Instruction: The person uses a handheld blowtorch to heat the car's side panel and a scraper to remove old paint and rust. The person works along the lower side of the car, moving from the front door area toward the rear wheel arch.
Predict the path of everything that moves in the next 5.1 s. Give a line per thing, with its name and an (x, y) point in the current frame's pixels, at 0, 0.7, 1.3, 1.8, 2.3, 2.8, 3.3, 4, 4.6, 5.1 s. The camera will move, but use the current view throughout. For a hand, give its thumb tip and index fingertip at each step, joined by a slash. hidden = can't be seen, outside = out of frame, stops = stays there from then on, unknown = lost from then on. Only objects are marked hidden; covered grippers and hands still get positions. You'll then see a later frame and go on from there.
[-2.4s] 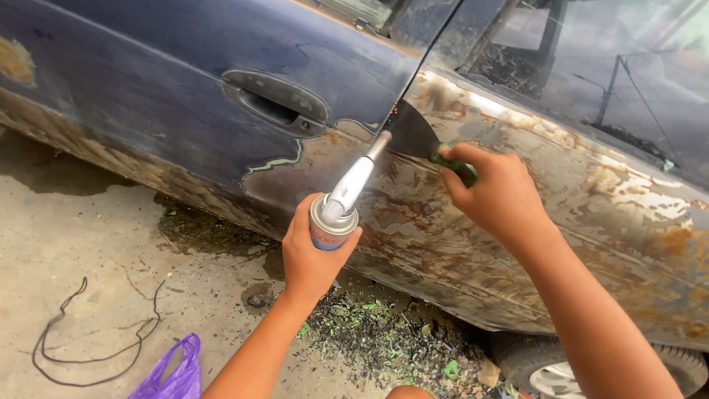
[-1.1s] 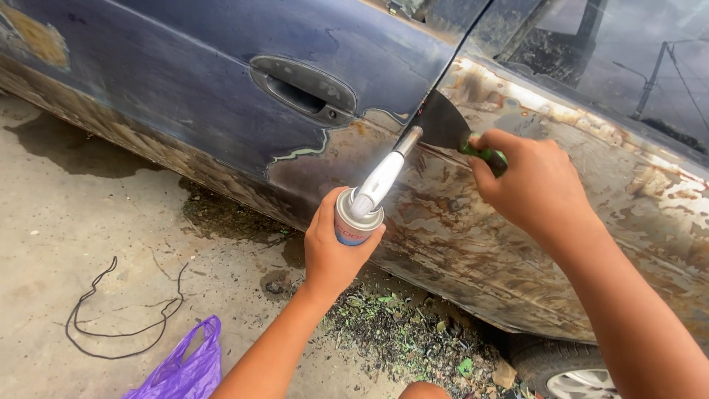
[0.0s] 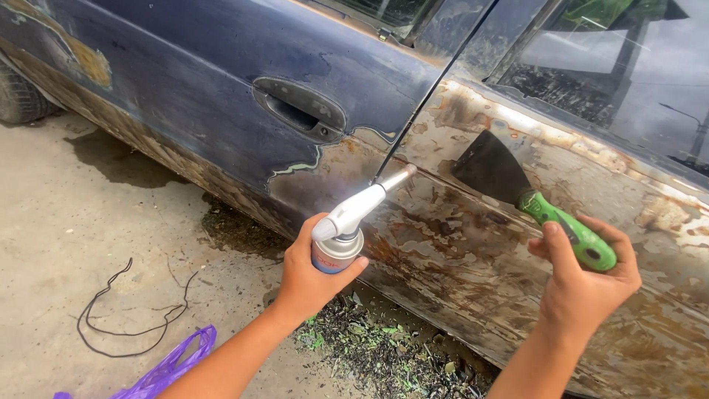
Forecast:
blowtorch with white head on gas canister: (341, 229) (331, 217) (329, 219) (332, 220) (330, 219) (333, 220) (336, 222) (332, 223) (330, 218) (328, 219)
scraper with green handle: (525, 198) (475, 158) (470, 153) (461, 157) (470, 153) (458, 178) (452, 171) (453, 173) (453, 176) (444, 173)
left hand: (364, 263)/(336, 221) (354, 249)/(319, 208) (353, 253)/(319, 210) (358, 252)/(321, 210) (353, 253)/(319, 210) (357, 251)/(322, 207) (358, 250)/(322, 208) (356, 251)/(321, 208) (352, 248)/(318, 204) (350, 247)/(316, 204)
right hand: (549, 222)/(571, 223) (509, 163)/(543, 181) (492, 159)/(537, 174) (488, 163)/(532, 179) (498, 158)/(540, 179) (483, 187)/(523, 208) (475, 177)/(516, 193) (478, 180)/(519, 197) (476, 186)/(518, 205) (468, 183)/(502, 203)

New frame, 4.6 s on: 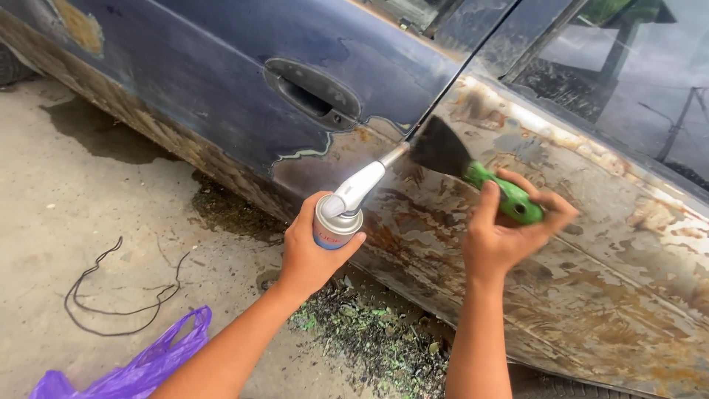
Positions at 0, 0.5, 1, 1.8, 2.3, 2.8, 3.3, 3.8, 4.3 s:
scraper with green handle: (470, 170) (462, 167) (466, 175) (461, 180) (459, 179) (459, 180) (457, 182) (460, 181) (465, 182)
right hand: (492, 180)/(532, 200) (484, 177)/(518, 197) (489, 186)/(524, 209) (487, 192)/(518, 215) (482, 192)/(517, 210) (484, 194)/(517, 211) (480, 196)/(510, 220) (481, 193)/(514, 216) (488, 191)/(521, 213)

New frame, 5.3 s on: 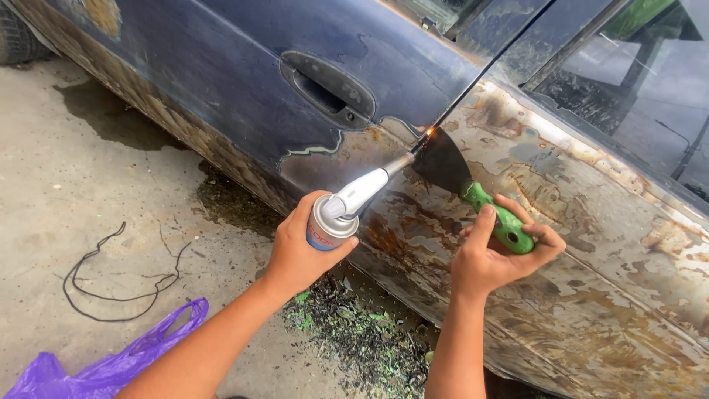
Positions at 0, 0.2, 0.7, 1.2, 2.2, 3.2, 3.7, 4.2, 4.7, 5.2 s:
blowtorch with white head on gas canister: (339, 209) (338, 209) (338, 207) (338, 207) (339, 206) (355, 270) (317, 212) (339, 218) stops
scraper with green handle: (469, 190) (469, 193) (460, 189) (459, 192) (464, 198) (411, 373) (494, 275) (457, 208) (452, 202) (452, 201)
left hand: (355, 243)/(330, 195) (354, 243)/(329, 195) (353, 241)/(329, 195) (355, 241)/(330, 193) (355, 241)/(331, 193) (356, 301)/(355, 255) (332, 245)/(309, 204) (352, 252)/(330, 203) (348, 246)/(323, 197) (349, 250)/(325, 199)
right hand: (494, 208)/(527, 232) (490, 203)/(522, 229) (482, 204)/(515, 231) (481, 209)/(512, 234) (482, 211)/(515, 239) (416, 382)/(420, 377) (501, 318)/(506, 285) (452, 239)/(461, 222) (450, 230)/(456, 212) (450, 229)/(454, 210)

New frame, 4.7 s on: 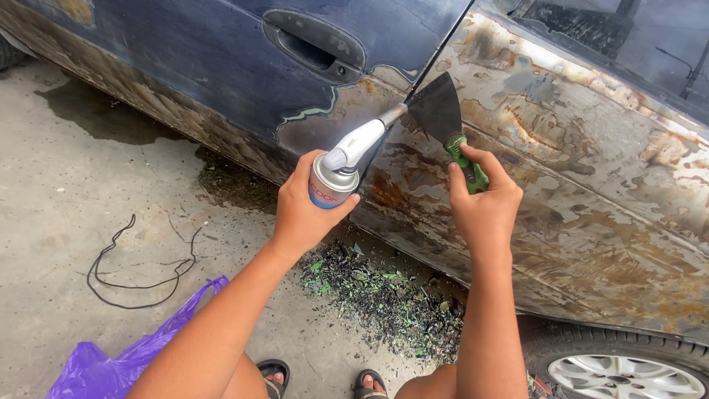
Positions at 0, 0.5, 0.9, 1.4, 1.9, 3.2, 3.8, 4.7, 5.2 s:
blowtorch with white head on gas canister: (338, 167) (340, 169) (368, 190) (491, 229) (593, 257) (567, 317) (610, 332) (654, 329) (705, 349)
scraper with green handle: (453, 141) (453, 140) (490, 202) (555, 286) (614, 315) outside outside outside outside
left hand: (357, 197)/(327, 153) (359, 201)/(329, 154) (381, 220)/(360, 172) (498, 265)/(482, 212) (606, 296)/(585, 236) (561, 349)/(564, 300) (607, 363)/(607, 316) (659, 356)/(648, 309) (705, 386)/(694, 331)
right hand: (454, 169)/(458, 151) (453, 168)/(456, 149) (497, 229)/(507, 204) (545, 310)/(563, 300) (595, 323)/(576, 333) outside outside outside outside

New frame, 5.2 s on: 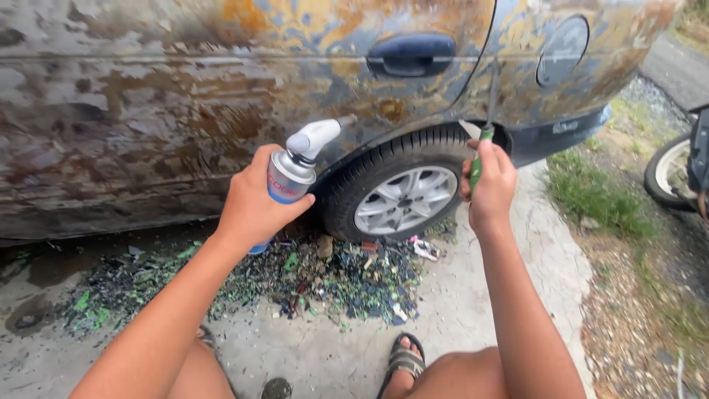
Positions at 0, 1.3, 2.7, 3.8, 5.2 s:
blowtorch with white head on gas canister: (295, 166) (267, 158) (279, 168) (269, 172) (277, 177)
scraper with green handle: (487, 129) (431, 137) (415, 129) (425, 123) (413, 134)
left hand: (310, 200)/(283, 156) (279, 183)/(256, 142) (290, 188)/(270, 157) (302, 192)/(260, 164) (306, 195)/(269, 168)
right hand: (486, 141)/(469, 144) (434, 153)/(439, 132) (422, 146)/(429, 129) (428, 137)/(437, 121) (418, 150)/(424, 134)

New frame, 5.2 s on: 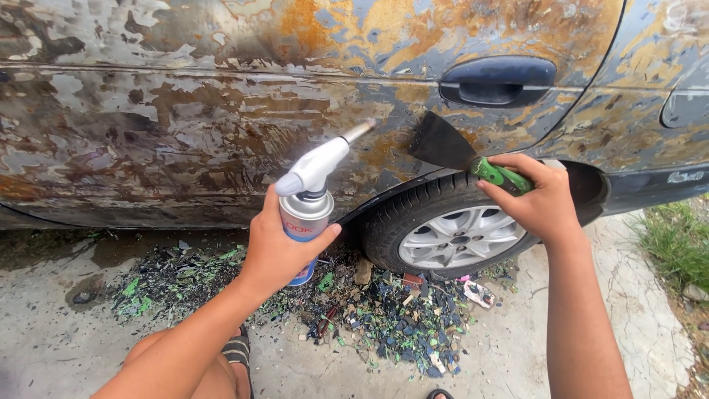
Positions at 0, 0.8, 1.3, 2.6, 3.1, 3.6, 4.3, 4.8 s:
blowtorch with white head on gas canister: (307, 203) (300, 213) (285, 208) (276, 204) (272, 203) (272, 201) (266, 200) (272, 203)
scraper with green handle: (475, 165) (437, 166) (433, 161) (422, 159) (430, 161) (422, 159) (415, 163) (421, 164)
left hand: (337, 228)/(300, 190) (323, 244)/(291, 194) (312, 236)/(276, 188) (305, 234)/(267, 187) (300, 233)/(261, 188) (301, 230)/(262, 183) (296, 228)/(255, 182) (300, 232)/(262, 185)
right hand: (480, 186)/(490, 167) (442, 182)/(444, 170) (436, 177)/(441, 168) (428, 174)/(428, 163) (440, 177)/(446, 164) (430, 175)/(435, 163) (420, 179)/(427, 167) (425, 179)/(432, 167)

